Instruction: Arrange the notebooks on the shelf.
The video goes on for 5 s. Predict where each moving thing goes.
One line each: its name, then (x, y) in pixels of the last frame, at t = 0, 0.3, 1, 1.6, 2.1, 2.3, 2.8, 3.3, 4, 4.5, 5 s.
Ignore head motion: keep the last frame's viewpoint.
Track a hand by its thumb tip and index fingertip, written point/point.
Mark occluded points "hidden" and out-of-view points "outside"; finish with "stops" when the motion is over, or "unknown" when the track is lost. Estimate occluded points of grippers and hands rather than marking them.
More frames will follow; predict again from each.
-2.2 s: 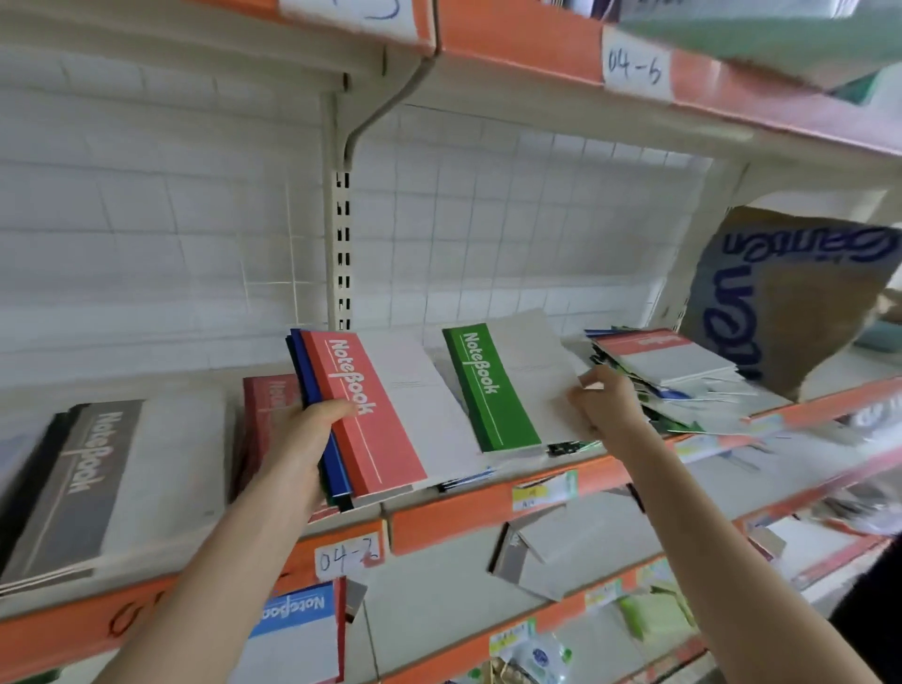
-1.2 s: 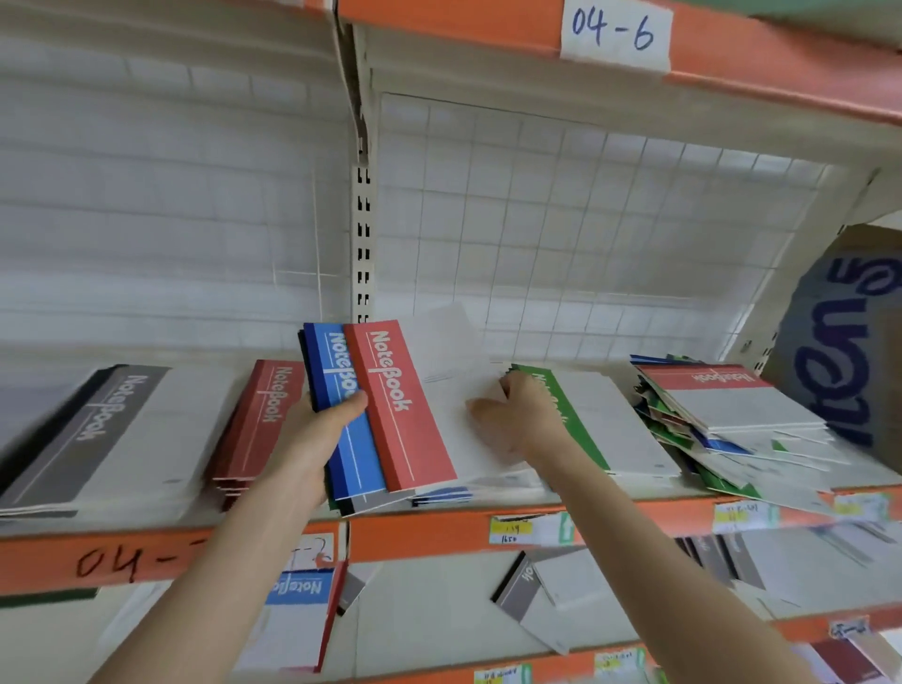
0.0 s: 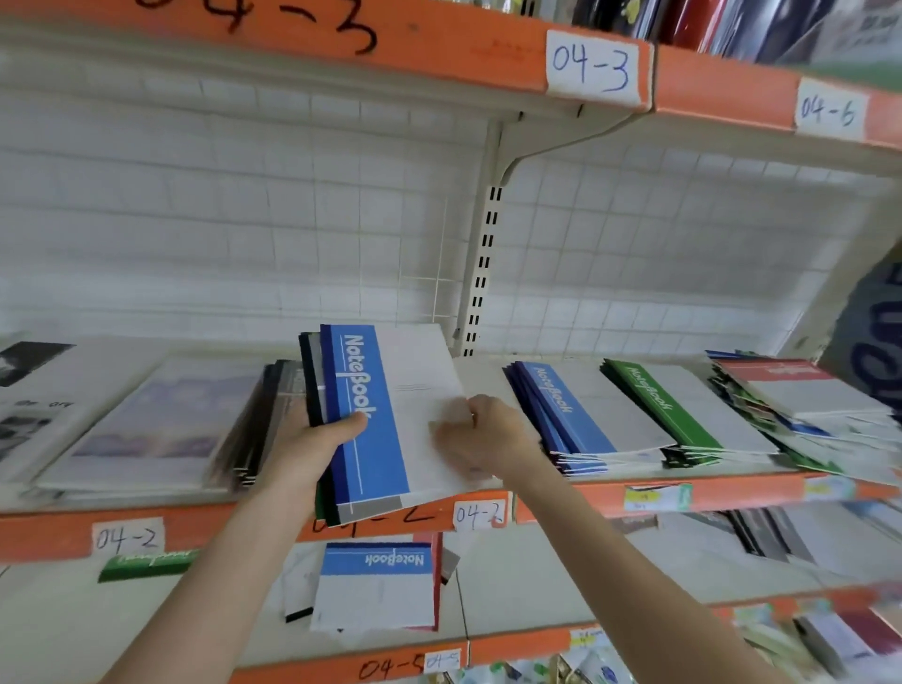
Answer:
blue striped notebook: (402, 410) (488, 403) (594, 407) stops
gray striped notebook: hidden (463, 402) (686, 395) (492, 412) (259, 434) (259, 434) (259, 434) (259, 434) (259, 434) hidden hidden
light green striped notebook: hidden hidden (424, 405) (311, 435) (147, 482) (182, 468) (376, 426) (529, 402) (509, 387) (647, 392) (689, 409)
left hand: (369, 409)/(353, 385) (427, 395)/(420, 380) (485, 398)/(470, 371) (299, 447)/(297, 425) (77, 507)/(77, 483) (109, 491)/(120, 471) (334, 435)/(338, 403) (516, 405)/(513, 380) (505, 387)/(497, 365) (661, 394)/(611, 356) (744, 431)/(727, 407)
right hand: (435, 421)/(451, 432) (536, 414)/(545, 401) (594, 389)/(596, 395) (479, 392)/(471, 391) (371, 405)/(373, 399) (364, 404)/(373, 400) (537, 415)/(534, 413) (646, 420)/(642, 407) (620, 406)/(617, 397) (775, 409)/(761, 419) (802, 417)/(782, 424)

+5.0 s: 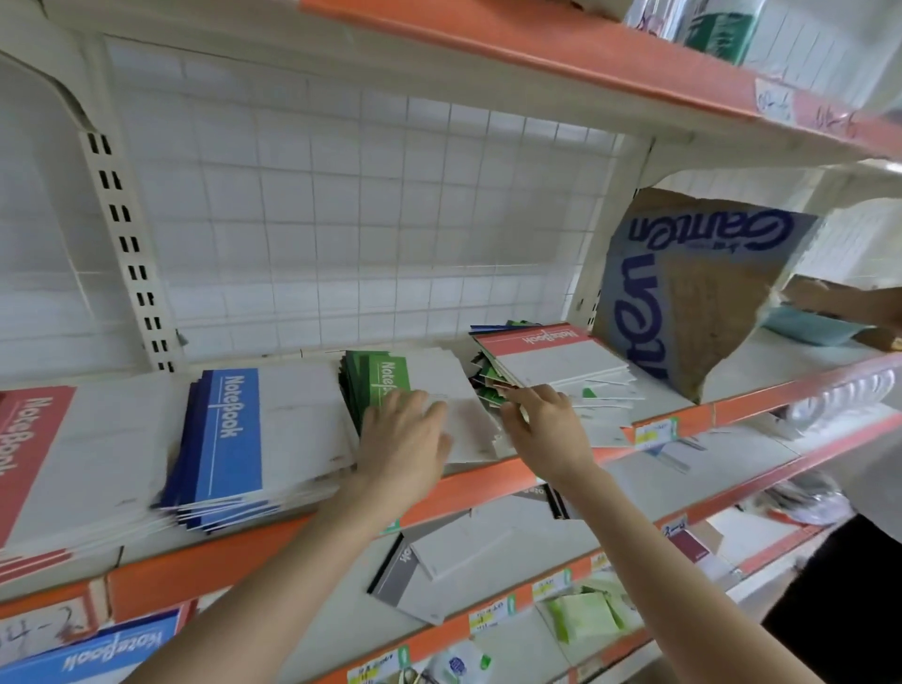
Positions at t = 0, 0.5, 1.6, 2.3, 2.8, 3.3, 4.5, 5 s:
red striped notebook: (550, 354) (550, 354) (466, 364) (448, 390) (455, 438) (457, 438) (459, 429) hidden
dark green striped notebook: hidden hidden (579, 349) (552, 341) (474, 381) (479, 385) (429, 365) hidden
gray striped notebook: hidden hidden hidden hidden (566, 351) (519, 343) (468, 386) hidden
light blue striped notebook: hidden hidden hidden hidden hidden (594, 349) (502, 353) (473, 382)
red striped notebook: hidden hidden hidden hidden hidden hidden (593, 352) (569, 356)
left hand: (447, 424)/(442, 396) (466, 427)/(451, 391) (451, 359)/(459, 352) (425, 377)/(424, 371) (428, 385)/(418, 381) (421, 375)/(421, 375) (419, 352)/(426, 364) (429, 373)/(422, 374)
right hand: (505, 398)/(506, 403) (524, 387)/(530, 380) (530, 373)/(512, 379) (550, 361)/(534, 358) (518, 362)/(523, 365) (530, 357)/(516, 362) (540, 372)/(516, 374) (490, 361)/(512, 359)

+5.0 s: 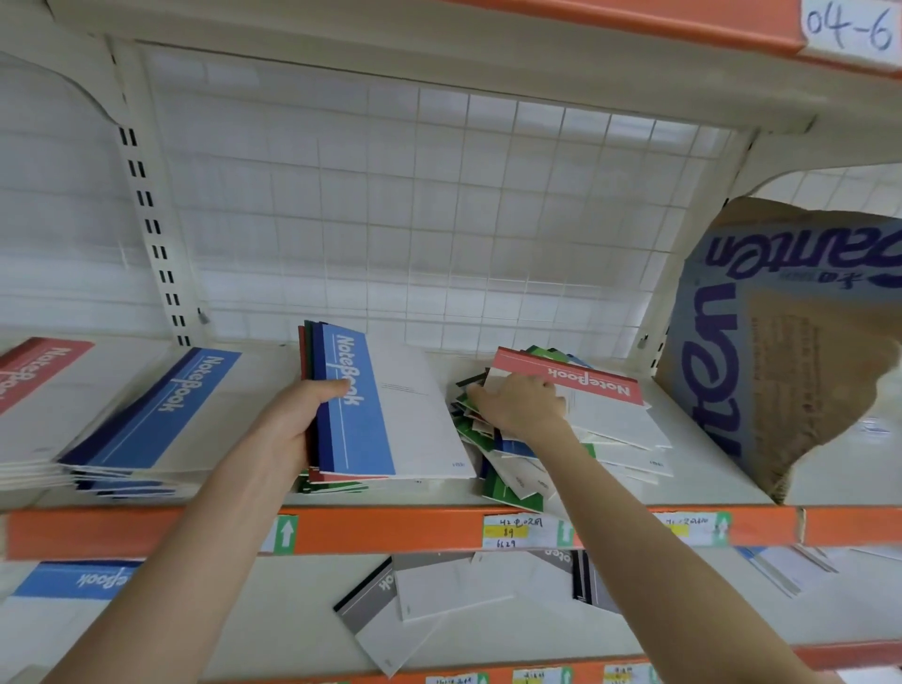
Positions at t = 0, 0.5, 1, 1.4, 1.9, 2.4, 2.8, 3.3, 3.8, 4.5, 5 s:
light blue striped notebook: (392, 403) (403, 402) (401, 451) (385, 463) hidden hidden hidden hidden hidden hidden hidden
red striped notebook: (578, 399) (556, 385) (401, 385) (384, 388) (354, 334) (339, 334) (343, 336) (333, 335) hidden hidden hidden
light green striped notebook: hidden hidden (555, 390) (549, 390) (403, 408) (395, 411) (398, 472) (387, 481) (347, 481) (137, 532) outside
gray striped notebook: hidden hidden hidden hidden (556, 399) (554, 391) (398, 403) (398, 412) (278, 426) (90, 447) outside
blue striped notebook: hidden hidden hidden hidden hidden hidden (567, 405) (568, 397) (353, 403) (218, 400) (226, 407)
left hand: (359, 385)/(359, 386) (359, 369)/(365, 376) (363, 387)/(363, 388) (350, 388)/(349, 392) (369, 398)/(371, 390) (354, 398)/(361, 400) (359, 380)/(365, 384) (351, 397)/(354, 402) (304, 388)/(310, 388) (57, 422)/(64, 428) outside
right hand: (472, 387)/(512, 391) (531, 392)/(522, 402) (491, 398)/(492, 417) (506, 401)/(517, 414) (425, 452)/(420, 457) (521, 402)/(526, 422) (434, 453)/(433, 455) (522, 408)/(527, 411) (383, 448)/(380, 449) (268, 397)/(268, 397) (251, 412)/(269, 408)

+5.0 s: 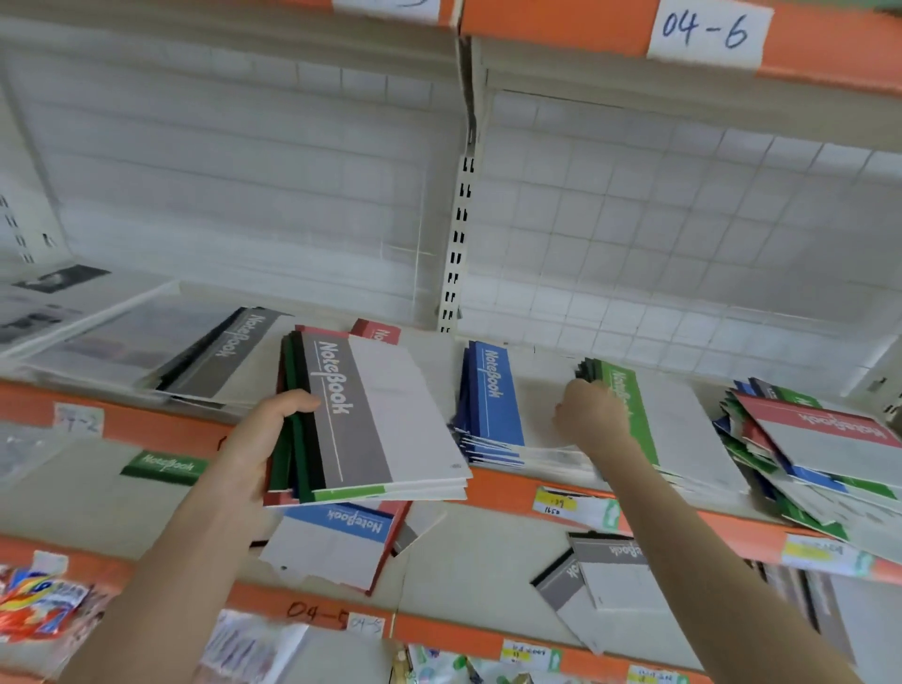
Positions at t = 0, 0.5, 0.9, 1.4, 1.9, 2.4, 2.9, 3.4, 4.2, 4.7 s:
red striped notebook: hidden hidden hidden hidden hidden hidden (273, 290) (419, 307) (433, 323) (461, 334)
dark green striped notebook: hidden hidden hidden hidden hidden hidden (283, 293) (428, 305) (443, 322) (470, 332)
light blue striped notebook: hidden hidden hidden hidden hidden hidden hidden hidden (518, 428) (537, 447)
red striped notebook: hidden (272, 319) (140, 311) (20, 264) outside outside (169, 212) (433, 243) (540, 348) (576, 362)
light green striped notebook: (366, 491) (337, 506) (211, 427) (152, 365) (119, 353) (193, 339) (360, 352) (506, 367) (673, 421) (655, 414)
gray striped notebook: (381, 409) (368, 408) (302, 382) (299, 346) (289, 362) (274, 363) (260, 363) stops
left hand: (326, 396)/(328, 407) (303, 410)/(308, 391) (212, 406)/(222, 408) (92, 363)/(88, 329) (47, 356)/(55, 342) (128, 335)/(138, 303) (319, 339)/(313, 303) (474, 361)/(456, 317) (483, 356)/(470, 336) (507, 366)/(494, 340)
right hand: (570, 407)/(572, 405) (398, 404)/(428, 424) (337, 383)/(349, 378) (320, 340)/(337, 319) (296, 357)/(311, 360) (215, 347)/(255, 351) (401, 384)/(399, 395) (539, 401)/(558, 389) (723, 439)/(726, 440) (641, 379)/(642, 408)

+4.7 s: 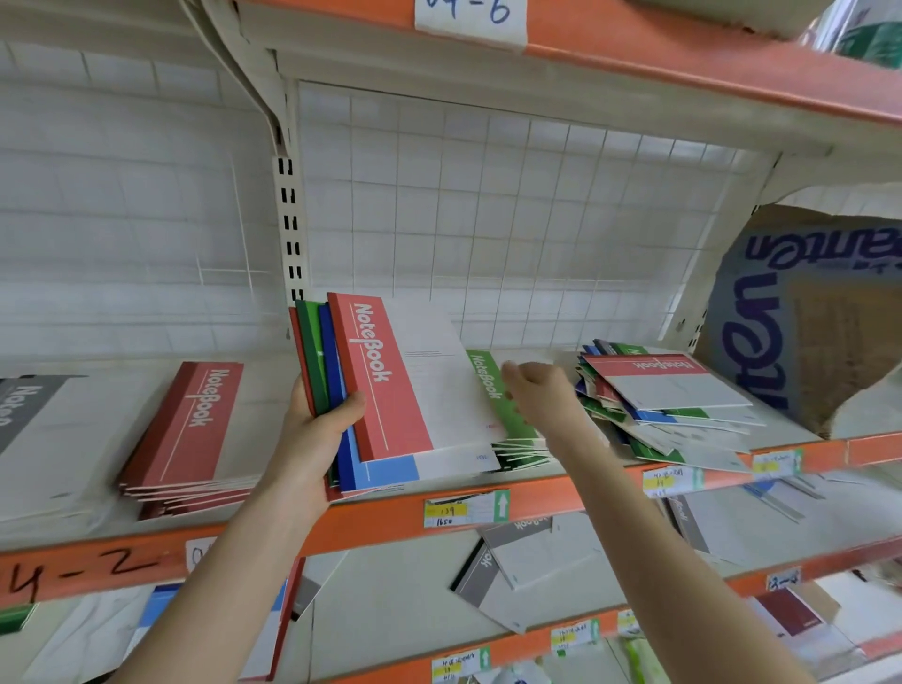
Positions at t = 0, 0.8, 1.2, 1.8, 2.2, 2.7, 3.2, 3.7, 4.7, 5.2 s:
red striped notebook: (302, 360) outside outside (33, 376) (141, 360) (204, 359) (133, 360) (130, 359) outside outside
dark green striped notebook: (313, 355) (8, 410) outside (64, 370) (173, 357) (234, 357) (166, 359) (170, 359) outside outside
gray striped notebook: hidden hidden hidden hidden hidden (258, 435) (272, 395) (276, 388) (60, 430) (25, 443)
light blue striped notebook: (411, 464) (164, 442) (57, 448) (196, 413) (284, 404) (357, 392) (421, 409) (398, 401) stops
red striped notebook: (413, 375) (319, 395) (149, 410) stops
left hand: (362, 385)/(344, 358) (68, 455)/(76, 435) outside (105, 423)/(86, 372) (218, 408)/(186, 365) (255, 385)/(242, 358) (194, 385)/(177, 359) (197, 388)/(172, 357) outside outside
right hand: (501, 365)/(507, 394) (389, 397)/(386, 378) (298, 415)/(294, 427) (241, 412)/(251, 430) (329, 406)/(346, 397) (403, 415)/(410, 413) (468, 401)/(472, 388) (327, 386)/(337, 411) (107, 412)/(121, 387) outside

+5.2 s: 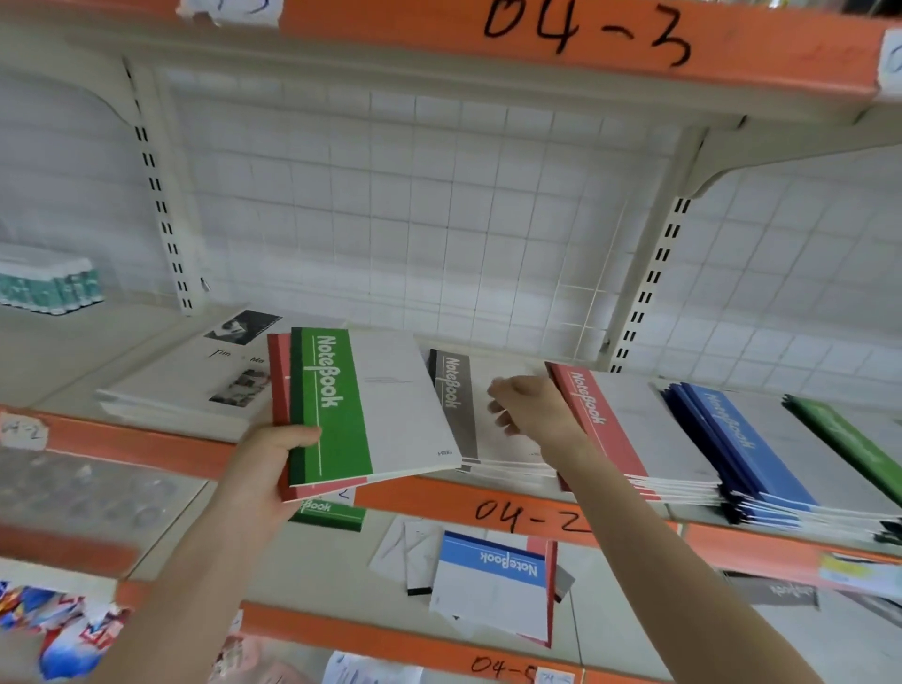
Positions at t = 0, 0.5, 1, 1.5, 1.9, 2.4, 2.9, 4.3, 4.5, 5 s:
red striped notebook: (282, 395) (493, 416) (687, 439) (705, 447) (630, 417) (584, 425) (583, 403) stops
dark green striped notebook: (372, 405) (594, 405) outside outside outside stops
left hand: (326, 434)/(334, 396) (530, 419)/(526, 391) (739, 453)/(730, 418) (783, 471)/(781, 437) (722, 454)/(699, 398) (650, 489)/(635, 447) (734, 499)/(681, 471) outside outside outside
right hand: (491, 380)/(488, 403) (651, 439)/(651, 428) outside outside (845, 454)/(829, 426) (744, 451)/(733, 434) (825, 470)/(818, 454) outside outside outside

